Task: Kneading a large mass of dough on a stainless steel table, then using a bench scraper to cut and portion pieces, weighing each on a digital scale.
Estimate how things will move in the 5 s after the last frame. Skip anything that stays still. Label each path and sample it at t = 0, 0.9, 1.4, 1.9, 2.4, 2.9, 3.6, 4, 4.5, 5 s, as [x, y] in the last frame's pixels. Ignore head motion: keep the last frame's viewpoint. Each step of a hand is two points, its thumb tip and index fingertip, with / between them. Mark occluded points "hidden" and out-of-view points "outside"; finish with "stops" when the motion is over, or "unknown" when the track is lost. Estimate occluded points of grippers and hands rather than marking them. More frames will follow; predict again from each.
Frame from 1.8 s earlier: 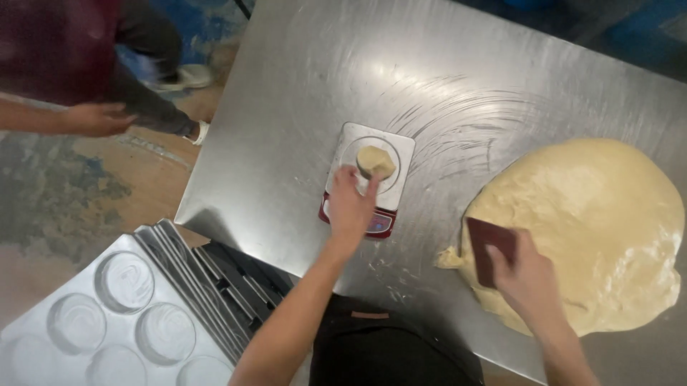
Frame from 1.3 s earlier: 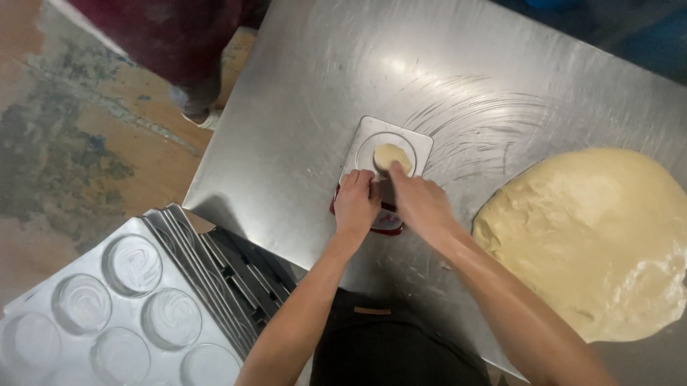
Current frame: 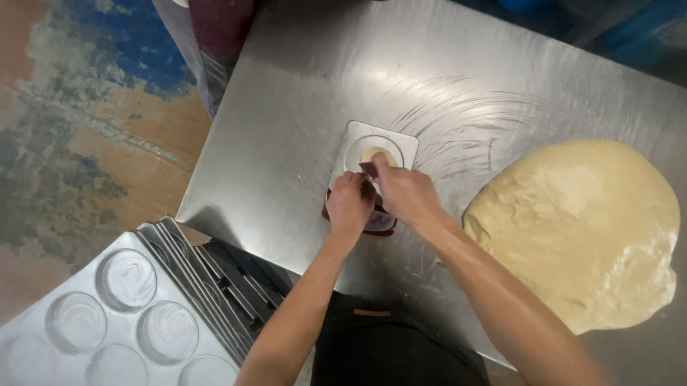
dark red bench scraper: [371, 174] [540, 274] [477, 234] [453, 231] [498, 312] [546, 345] [487, 252] [464, 232] [520, 306] [498, 320]
small piece of dough: [376, 158] [378, 164] [378, 164] [380, 160] [578, 180] outside stops
small piece of dough: hidden hidden hidden hidden hidden hidden [464, 275] [437, 217] [421, 199] [421, 199]
left hand: [368, 185]/[365, 179] [471, 254]/[470, 244] [319, 160]/[317, 156] [380, 167]/[379, 148] [625, 230]/[647, 186] [502, 224]/[488, 211] [437, 291]/[443, 262] [411, 217]/[403, 191] [436, 255]/[440, 232] [444, 269]/[441, 258]
right hand: [388, 188]/[383, 163] [538, 275]/[560, 263] [483, 235]/[493, 222] [460, 233]/[469, 221] [509, 311]/[516, 300] [549, 339]/[552, 324] [484, 251]/[495, 246] [464, 223]/[479, 215] [521, 295]/[531, 295] [495, 309]/[507, 306]

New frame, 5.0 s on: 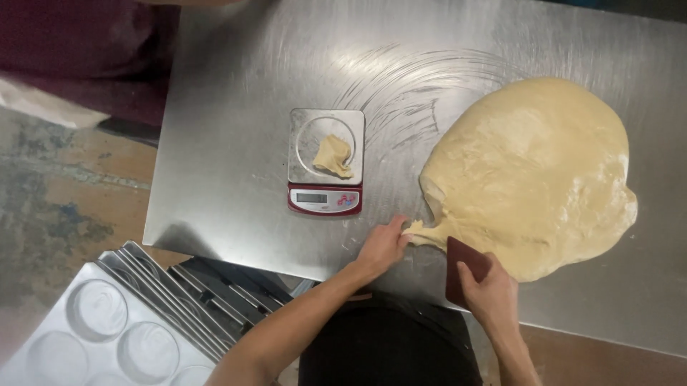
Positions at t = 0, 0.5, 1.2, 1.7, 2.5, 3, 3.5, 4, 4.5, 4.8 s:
dark red bench scraper: [466, 272] [406, 245] [463, 265] [446, 275] [480, 287] [565, 310] [548, 298] [442, 227] [417, 174] [414, 245]
small piece of dough: [333, 157] [333, 157] [333, 157] [333, 157] [339, 162] outside outside outside hidden hidden
small piece of dough: hidden hidden hidden hidden hidden hidden hidden [425, 237] [403, 238] [394, 241]
left hand: [409, 235]/[406, 225] [391, 235]/[387, 232] [393, 207]/[391, 191] [407, 243]/[405, 240] [330, 145]/[338, 142] outside [473, 249]/[459, 228] [418, 241]/[416, 230] [400, 247]/[400, 235] [392, 247]/[391, 230]
right hand: [459, 262]/[473, 258] [403, 237]/[415, 228] [458, 254]/[475, 250] [442, 265]/[454, 258] [477, 277]/[493, 270] [572, 302]/[578, 300] [547, 292]/[553, 281] [441, 217]/[447, 208] [415, 184]/[426, 178] [414, 231]/[425, 223]

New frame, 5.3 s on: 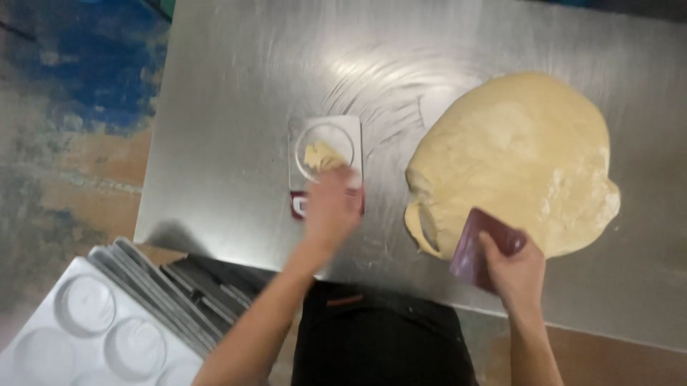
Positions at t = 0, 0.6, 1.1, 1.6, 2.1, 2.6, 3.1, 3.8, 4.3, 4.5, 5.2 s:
dark red bench scraper: [484, 251] [437, 267] [421, 250] [406, 241] [436, 263] [396, 242] [435, 254] [394, 249] [339, 182] [345, 191] [525, 346]
small piece of dough: [323, 157] [323, 157] [323, 157] [328, 159] [322, 162] [322, 162] [322, 162] [322, 162] [320, 153] [331, 112] [674, 277]
left hand: [364, 197]/[356, 182] [400, 238]/[394, 232] [402, 247]/[395, 240] [337, 174]/[321, 145] [405, 239]/[397, 233] [376, 237]/[375, 232] [364, 201]/[349, 181] [374, 243]/[372, 239] [322, 147]/[318, 145] [336, 122]/[323, 85] [581, 310]/[598, 284]
right hand: [479, 237]/[492, 235] [432, 255]/[444, 246] [416, 242]/[428, 230] [402, 232]/[413, 226] [430, 249]/[444, 244] [391, 229]/[402, 223] [425, 243]/[441, 236] [389, 236]/[399, 230] [347, 187]/[352, 180] [351, 200]/[351, 193] [526, 331]/[529, 313]

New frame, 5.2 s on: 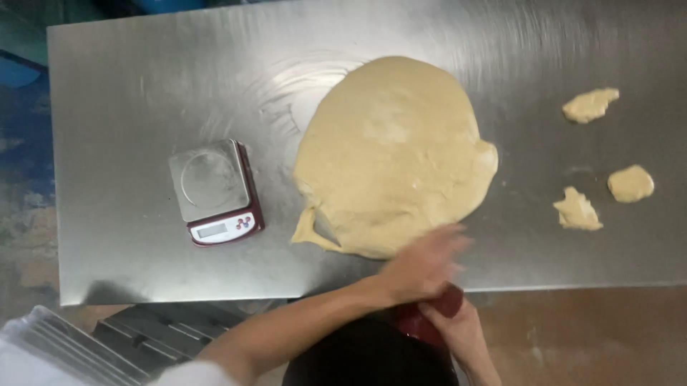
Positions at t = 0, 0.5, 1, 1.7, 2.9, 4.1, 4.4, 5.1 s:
dark red bench scraper: [427, 315] [297, 172] [293, 192] [304, 241] [320, 242] [190, 207] [247, 206] [295, 229]
small piece of dough: hidden [315, 191] [289, 222] [213, 198] [208, 187] [209, 183] [210, 193] [210, 193]
left hand: [451, 270]/[460, 241] [310, 196]/[301, 181] [281, 249]/[255, 228] [224, 215]/[202, 190] [289, 231]/[282, 232] [206, 208]/[203, 207] [210, 227]/[207, 224] [234, 233]/[225, 215]
right hand: [424, 300]/[432, 281] [303, 179]/[305, 171] [283, 193]/[290, 178] [294, 233]/[306, 218] [309, 239]/[325, 225] [207, 211]/[198, 194] [257, 207]/[245, 189] [290, 228]/[297, 210]

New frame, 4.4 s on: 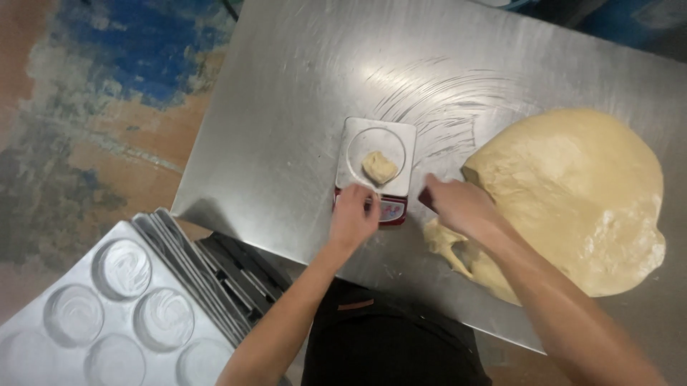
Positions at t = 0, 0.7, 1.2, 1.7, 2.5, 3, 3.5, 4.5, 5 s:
dark red bench scraper: [428, 197] [485, 244] [439, 201] [514, 285] [564, 309] [445, 177] [463, 191] [448, 254] [362, 164]
small piece of dough: [378, 166] [378, 166] [391, 166] [415, 139] outside hidden hidden hidden hidden
small piece of dough: hidden hidden hidden hidden hidden [418, 242] [405, 200] [382, 148] [383, 142]
left hand: [381, 201]/[377, 197] [407, 218]/[398, 196] [396, 181]/[385, 139] [442, 133]/[434, 125] [480, 206]/[466, 196] [413, 248]/[407, 229] [410, 210]/[398, 179] [419, 233]/[411, 214] [366, 179]/[362, 165]
right hand: [444, 203]/[433, 179] [481, 240]/[493, 225] [439, 196]/[448, 181] [516, 274]/[527, 263] [572, 299]/[562, 290] [444, 185]/[449, 188] [463, 181]/[472, 184] [445, 243]/[454, 236] [375, 167]/[376, 143]

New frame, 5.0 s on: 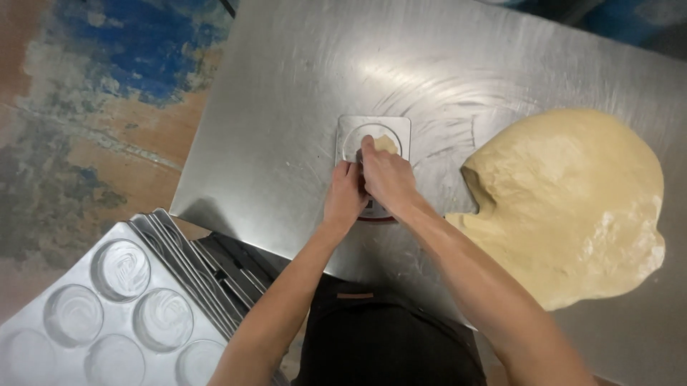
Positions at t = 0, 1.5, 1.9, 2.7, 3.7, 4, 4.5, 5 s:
dark red bench scraper: [362, 169] [376, 171] [474, 274] [483, 291] [490, 267] [490, 238] [478, 231] [464, 281]
small piece of dough: [383, 147] [386, 147] [381, 164] stops
left hand: [366, 184]/[362, 170] [372, 177]/[368, 173] [406, 228]/[402, 202] [377, 185]/[372, 175] [442, 244]/[443, 210] [463, 237]/[460, 225] [326, 159]/[323, 149] [433, 254]/[429, 244]
right hand: [375, 172]/[376, 148] [386, 178]/[389, 159] [464, 258]/[465, 241] [477, 280]/[486, 267] [486, 252]/[500, 241] [489, 235]/[504, 224] [477, 221]/[490, 207] [461, 271]/[472, 260]

